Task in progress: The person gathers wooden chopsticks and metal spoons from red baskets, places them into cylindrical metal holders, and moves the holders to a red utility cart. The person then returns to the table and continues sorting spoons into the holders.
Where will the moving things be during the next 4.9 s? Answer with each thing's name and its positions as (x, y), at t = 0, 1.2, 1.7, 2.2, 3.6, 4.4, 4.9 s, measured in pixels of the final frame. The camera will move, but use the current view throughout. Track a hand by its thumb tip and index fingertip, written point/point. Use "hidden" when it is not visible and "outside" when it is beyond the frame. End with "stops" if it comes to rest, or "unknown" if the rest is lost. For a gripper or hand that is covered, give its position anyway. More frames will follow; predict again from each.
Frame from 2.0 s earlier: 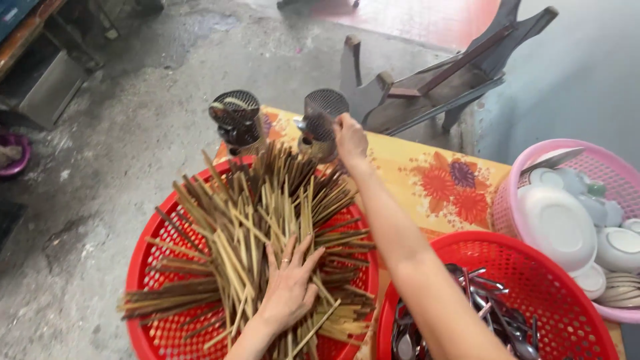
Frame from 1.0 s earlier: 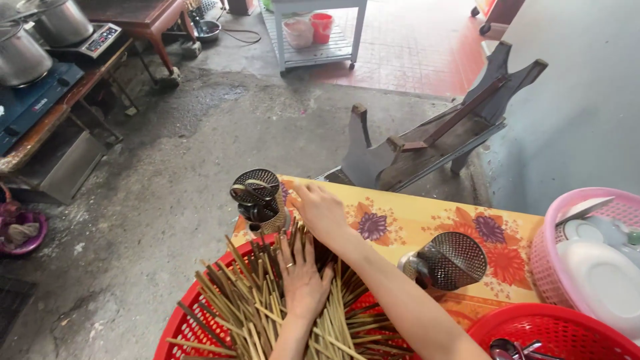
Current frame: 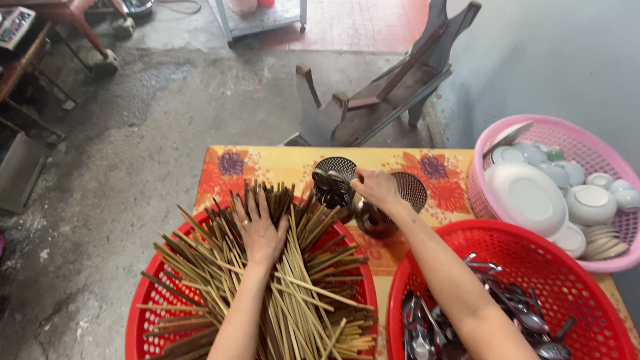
perforated metal utensil holder with divider: (394, 203) (421, 199) stops
perforated metal holder with scissors: (334, 187) (349, 190) stops
stack of metal spoons: hidden hidden hidden hidden (431, 311) (420, 311) (416, 317)
left hand: (286, 220)/(261, 191) (382, 190)/(372, 179) (443, 319)/(447, 303) (449, 343)/(443, 326) (448, 307)/(440, 299) (422, 285)/(418, 283) (427, 293)/(418, 291)
right hand: (356, 181)/(359, 182) (401, 223)/(408, 207) (540, 311)/(542, 302) (470, 290)/(470, 279) (462, 291)/(464, 276) (467, 309)/(464, 297) (472, 292)/(465, 286)

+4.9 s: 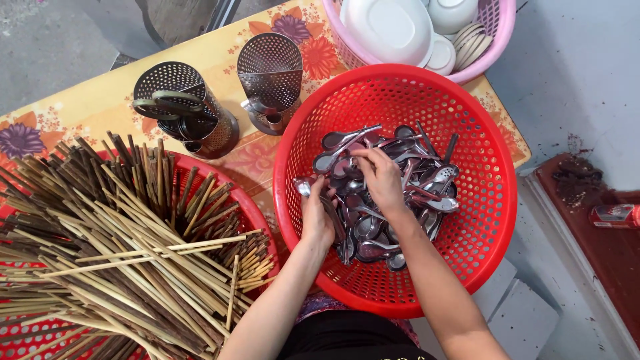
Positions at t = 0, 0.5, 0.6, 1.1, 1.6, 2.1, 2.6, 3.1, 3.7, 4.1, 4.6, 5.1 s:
stack of metal spoons: (322, 205) (324, 206) (325, 205) (331, 197) (325, 199) (321, 198) (320, 199) (333, 198) (334, 199) (332, 199) (329, 192) (323, 205)
left hand: (322, 178)/(318, 178) (319, 180)/(319, 178) (319, 179)/(320, 179) (317, 169)/(328, 172) (326, 182)/(318, 175) (309, 176)/(315, 173) (313, 177)/(314, 173) (322, 174)/(334, 172) (329, 177)/(325, 179) (308, 170)/(326, 174) (315, 173)/(328, 174) (329, 180)/(320, 184)
right hand: (359, 158)/(351, 155) (362, 186)/(349, 175) (364, 182)/(351, 173) (351, 173)/(345, 157) (365, 221)/(366, 200) (368, 198)/(366, 194) (348, 167)/(343, 159) (365, 167)/(369, 150) (358, 149)/(357, 143) (361, 148)/(361, 138) (337, 211)/(338, 192) (332, 160)/(330, 156)

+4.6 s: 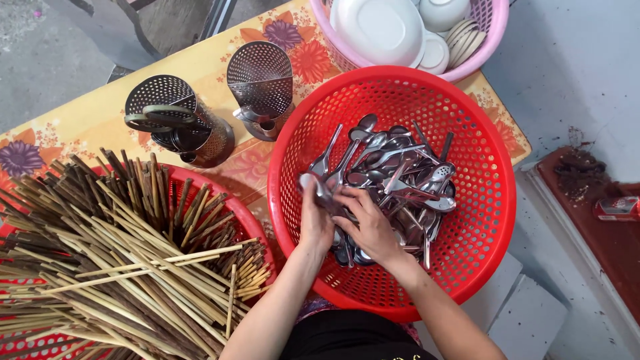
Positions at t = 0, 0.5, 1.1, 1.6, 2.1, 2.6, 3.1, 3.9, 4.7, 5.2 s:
stack of metal spoons: (324, 198) (319, 211) (323, 201) (321, 202) (315, 209) (320, 204) (320, 210) (318, 204) (320, 189) (306, 190)
left hand: (309, 179)/(324, 179) (324, 185)/(316, 189) (305, 179)/(320, 183) (292, 178)/(314, 178) (308, 180)/(310, 183) (298, 175)/(317, 180) (309, 181)/(323, 191) (301, 180)/(315, 187) (310, 174)/(332, 173) (316, 179)/(310, 175)
right hand: (332, 217)/(333, 198) (327, 164)/(325, 161) (329, 195)/(322, 184) (330, 193)/(332, 194) (338, 198)/(323, 184) (330, 176)/(334, 145) (368, 164)/(366, 151) (322, 214)/(325, 195) (325, 200)/(323, 170) (321, 221)/(317, 198)

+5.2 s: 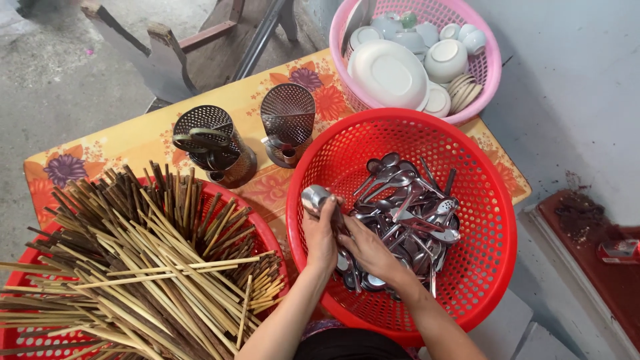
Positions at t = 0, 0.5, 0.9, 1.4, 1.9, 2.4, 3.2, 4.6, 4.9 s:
perforated metal utensil holder with divider: (287, 123) (287, 123) (287, 123) (273, 142) (276, 149) stops
stack of metal spoons: (325, 208) (310, 207) (271, 178) (240, 171) (263, 163) (264, 170) stops
left hand: (335, 197)/(329, 194) (318, 205)/(287, 184) (268, 187)/(243, 168) (236, 178)/(204, 159) (276, 166)/(245, 153) (284, 169)/(256, 151) (343, 208)/(332, 200) (323, 205)/(318, 203) (327, 208)/(320, 206)
right hand: (337, 238)/(333, 217) (336, 217)/(331, 207) (308, 178)/(291, 147) (278, 136)/(288, 138) (297, 162)/(291, 148) (344, 195)/(340, 186) (393, 181)/(398, 176) (333, 223)/(327, 216) (395, 183)/(399, 161)

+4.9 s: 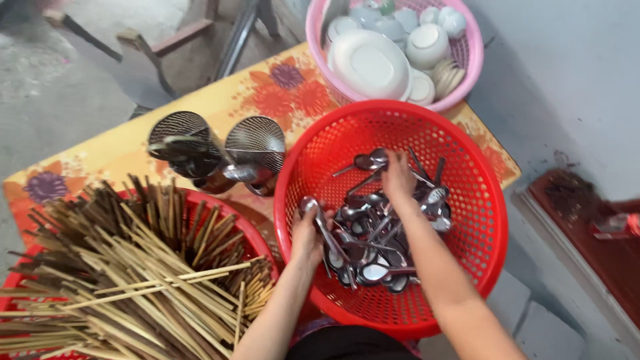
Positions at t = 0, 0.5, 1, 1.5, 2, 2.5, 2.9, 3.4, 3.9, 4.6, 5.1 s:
second stack of metal spoons: (322, 228) (330, 221) (326, 227) (325, 229) (322, 214) (326, 219) (328, 222) (327, 228) (332, 218) (327, 224) (323, 219)
left hand: (315, 206)/(309, 203) (317, 197)/(332, 202) (322, 202)/(316, 202) (320, 201)/(318, 201) (301, 198)/(313, 194) (300, 193)/(313, 190) (304, 201)/(309, 198) (309, 202)/(314, 198) (306, 194)/(312, 191) (308, 197)/(313, 196) (317, 199)/(304, 190)
right hand: (383, 175)/(385, 152) (374, 169)/(371, 167) (378, 154)/(394, 141) (382, 156)/(381, 148) (317, 218)/(316, 202) (341, 240)/(333, 232) (361, 228)/(350, 220) (396, 167)/(394, 156) (365, 222)/(355, 222) (384, 170)/(389, 165) (336, 215)/(330, 210)

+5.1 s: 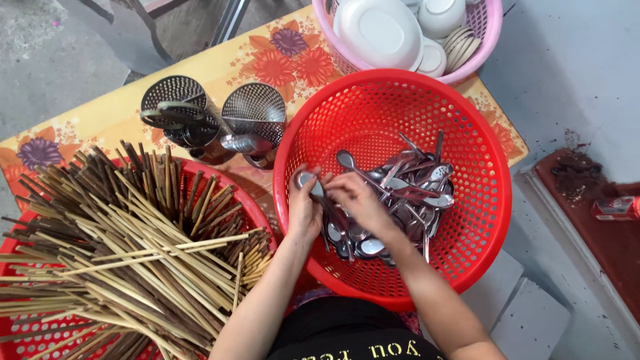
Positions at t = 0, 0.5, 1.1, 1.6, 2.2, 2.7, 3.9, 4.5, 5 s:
second stack of metal spoons: (319, 195) (255, 170) (266, 181) (278, 189) (285, 187) (289, 186) (320, 191) (324, 189) (227, 157)
left hand: (313, 175)/(300, 165) (258, 153)/(236, 136) (269, 163)/(250, 149) (281, 172)/(266, 159) (289, 172)/(274, 157) (293, 171)/(278, 156) (322, 173)/(304, 160) (339, 186)/(320, 157) (239, 162)/(221, 150)
right hand: (332, 192)/(326, 186) (331, 204)/(322, 190) (326, 200)/(313, 195) (333, 203)/(324, 199) (339, 214)/(329, 207) (347, 197)/(339, 195) (332, 221)/(343, 192) (334, 222)/(334, 206) (314, 186)/(316, 154)

